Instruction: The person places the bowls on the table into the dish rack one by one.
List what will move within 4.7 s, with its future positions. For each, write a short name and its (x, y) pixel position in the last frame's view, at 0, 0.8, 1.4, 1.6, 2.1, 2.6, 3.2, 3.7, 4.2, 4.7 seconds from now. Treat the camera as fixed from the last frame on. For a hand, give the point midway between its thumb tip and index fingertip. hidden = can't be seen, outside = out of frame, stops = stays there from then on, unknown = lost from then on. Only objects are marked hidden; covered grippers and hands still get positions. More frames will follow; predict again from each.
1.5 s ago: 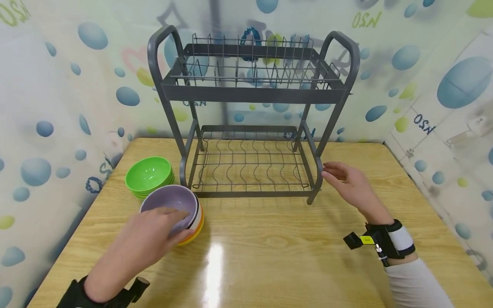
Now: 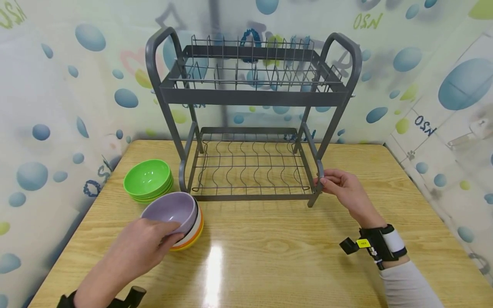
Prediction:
purple bowl: (169, 213) (201, 188) (257, 194) (265, 195) (272, 196) (272, 184) (261, 140) (262, 125) (273, 124) (281, 131)
left hand: (175, 241) (208, 218) (253, 224) (260, 226) (267, 226) (273, 206) (260, 190) (247, 196) (242, 199) (242, 199)
right hand: (315, 177) (316, 178) (320, 179) (301, 199) (284, 218) (283, 204) (268, 149) (267, 125) (276, 118) (285, 124)

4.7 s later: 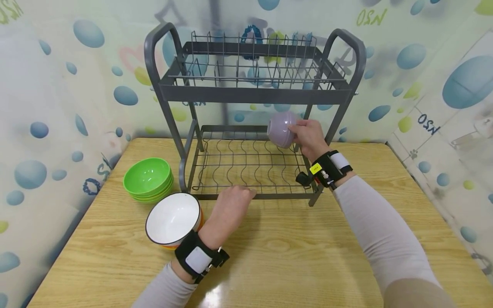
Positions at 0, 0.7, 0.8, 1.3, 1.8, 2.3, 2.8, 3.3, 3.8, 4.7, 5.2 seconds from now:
left hand: (243, 198) (245, 197) (245, 197) (244, 197) (245, 197) (246, 197) (245, 197) (240, 201) (191, 223) (181, 244) (175, 238)
right hand: (286, 123) (287, 127) (289, 126) (289, 129) (288, 135) (292, 120) (276, 161) (281, 196) (287, 198) stops

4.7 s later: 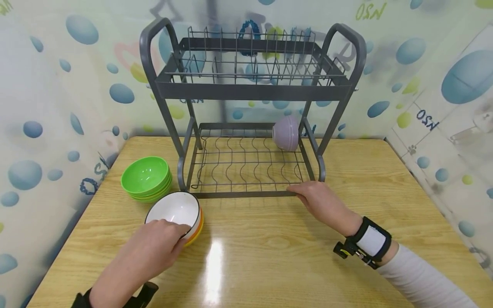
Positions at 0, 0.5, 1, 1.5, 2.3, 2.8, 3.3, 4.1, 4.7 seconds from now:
white bowl with dark rim: (173, 214) (175, 210) (211, 192) (253, 200) (263, 196) (265, 162) (252, 137) (252, 116) (260, 119)
left hand: (181, 243) (174, 238) (200, 224) (232, 226) (247, 217) (265, 202) (245, 192) (239, 196) (239, 196)
right hand: (287, 194) (288, 193) (287, 194) (277, 200) (279, 209) (277, 178) (261, 145) (258, 114) (264, 117)

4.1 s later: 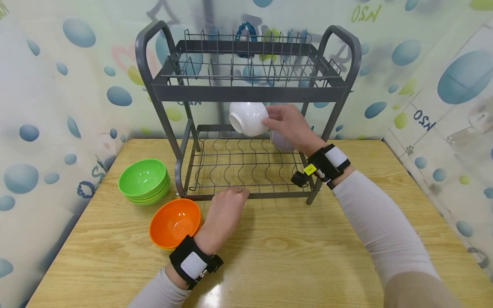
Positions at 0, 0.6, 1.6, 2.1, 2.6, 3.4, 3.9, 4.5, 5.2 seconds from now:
white bowl with dark rim: (249, 118) (257, 121) (258, 133) stops
left hand: (237, 197) (237, 198) (237, 198) (237, 198) (236, 198) (237, 198) (237, 198) (237, 198) (224, 206)
right hand: (255, 116) (261, 118) (260, 128) (257, 130) (256, 130) (260, 137) (267, 169) (280, 196) (280, 195)

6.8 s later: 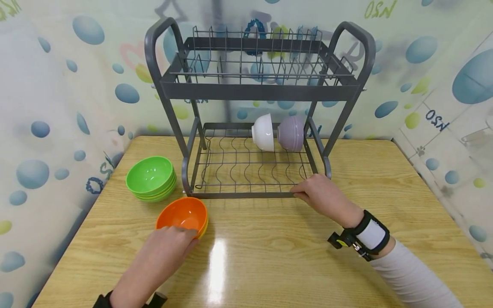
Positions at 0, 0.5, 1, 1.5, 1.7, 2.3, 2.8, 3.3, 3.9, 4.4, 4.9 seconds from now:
orange bowl: (182, 218) (190, 209) (225, 201) (248, 203) (253, 204) (256, 204) (265, 192) (271, 156) (242, 129) (229, 116) (235, 114)
left hand: (191, 245) (193, 235) (218, 228) (235, 229) (240, 229) (246, 230) (256, 216) (242, 196) (226, 196) stops
right hand: (288, 195) (288, 196) (288, 195) (281, 199) (273, 211) (269, 221) (276, 211) (280, 177) (252, 143) (234, 118) (239, 107)

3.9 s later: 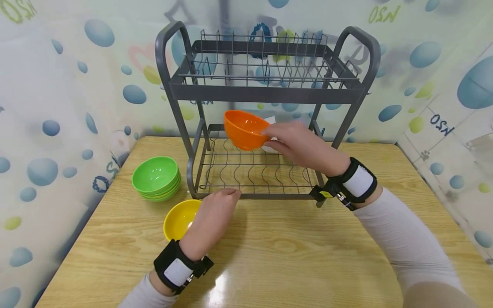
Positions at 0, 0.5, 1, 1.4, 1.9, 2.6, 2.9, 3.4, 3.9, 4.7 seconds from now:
orange bowl: (247, 130) (235, 118) (240, 116) (242, 118) (243, 125) (244, 134) (242, 135) stops
right hand: (257, 145) (240, 120) (244, 109) (246, 113) (247, 122) (245, 131) (242, 132) (240, 131) stops

